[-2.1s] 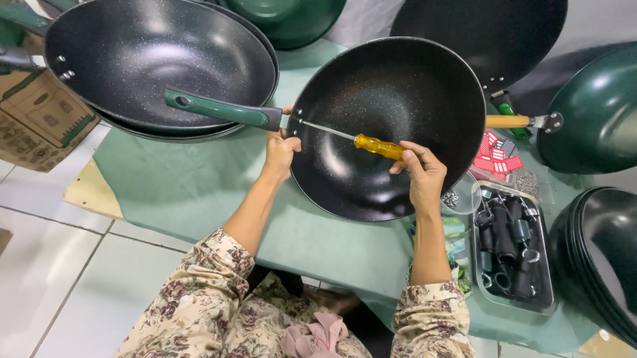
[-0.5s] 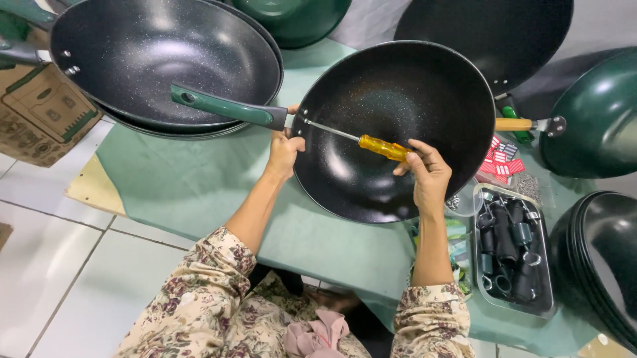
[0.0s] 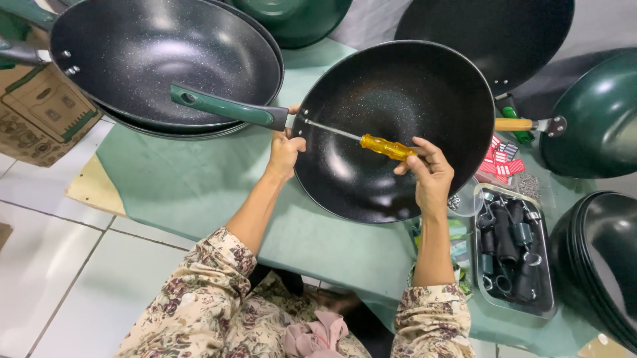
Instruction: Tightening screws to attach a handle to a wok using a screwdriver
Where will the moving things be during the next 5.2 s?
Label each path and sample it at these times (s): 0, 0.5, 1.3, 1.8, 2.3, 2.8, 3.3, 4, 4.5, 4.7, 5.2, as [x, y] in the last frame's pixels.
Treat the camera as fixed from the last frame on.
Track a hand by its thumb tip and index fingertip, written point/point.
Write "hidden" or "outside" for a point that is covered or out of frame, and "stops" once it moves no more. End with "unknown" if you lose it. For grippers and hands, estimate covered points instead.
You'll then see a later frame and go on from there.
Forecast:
yellow-handled screwdriver: [368, 142] [367, 142] [365, 143] [366, 141] [366, 140] [366, 141] [367, 141] [365, 142] [357, 150] [354, 163] [356, 164]
right hand: [410, 156]/[417, 138] [409, 156]/[416, 138] [410, 156]/[410, 144] [408, 157]/[413, 141] [405, 157]/[410, 138] [410, 154]/[410, 141] [409, 158]/[413, 141] [404, 153]/[403, 139] [392, 164]/[390, 154] [388, 174]/[385, 165] [388, 175]/[385, 166]

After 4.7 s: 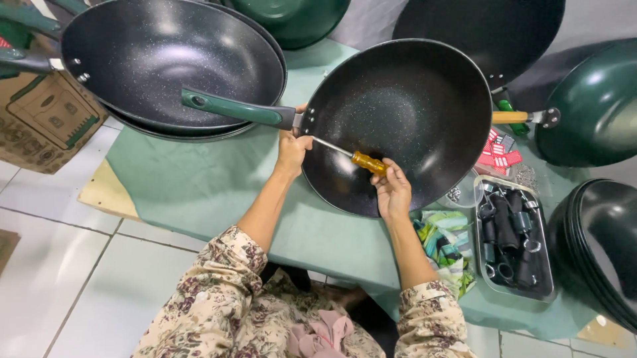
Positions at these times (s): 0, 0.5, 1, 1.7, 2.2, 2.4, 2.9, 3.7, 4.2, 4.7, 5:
black wok with green handle: [395, 127] [392, 131] [388, 129] [395, 134] [400, 140] [401, 139] [401, 136] [401, 134] [390, 138] stops
yellow-handled screwdriver: [356, 158] [358, 159] [358, 156] [357, 161] [357, 162] [357, 161] [358, 161] [369, 160] [373, 153] [367, 158] [368, 159]
left hand: [313, 145]/[307, 106] [314, 147]/[309, 106] [313, 149]/[309, 137] [312, 149]/[311, 157] [318, 150]/[314, 161] [316, 151]/[312, 162] [316, 150]/[312, 162] [315, 152]/[311, 163] [310, 155]/[308, 165] [305, 154]/[304, 166] [306, 155]/[303, 168]
right hand: [390, 167]/[387, 159] [390, 168]/[387, 159] [391, 167]/[386, 158] [391, 169]/[387, 161] [391, 171]/[387, 163] [392, 170]/[387, 162] [393, 170]/[388, 162] [415, 179]/[420, 160] [420, 163]/[422, 150] [410, 171]/[414, 157] [411, 174]/[415, 158]

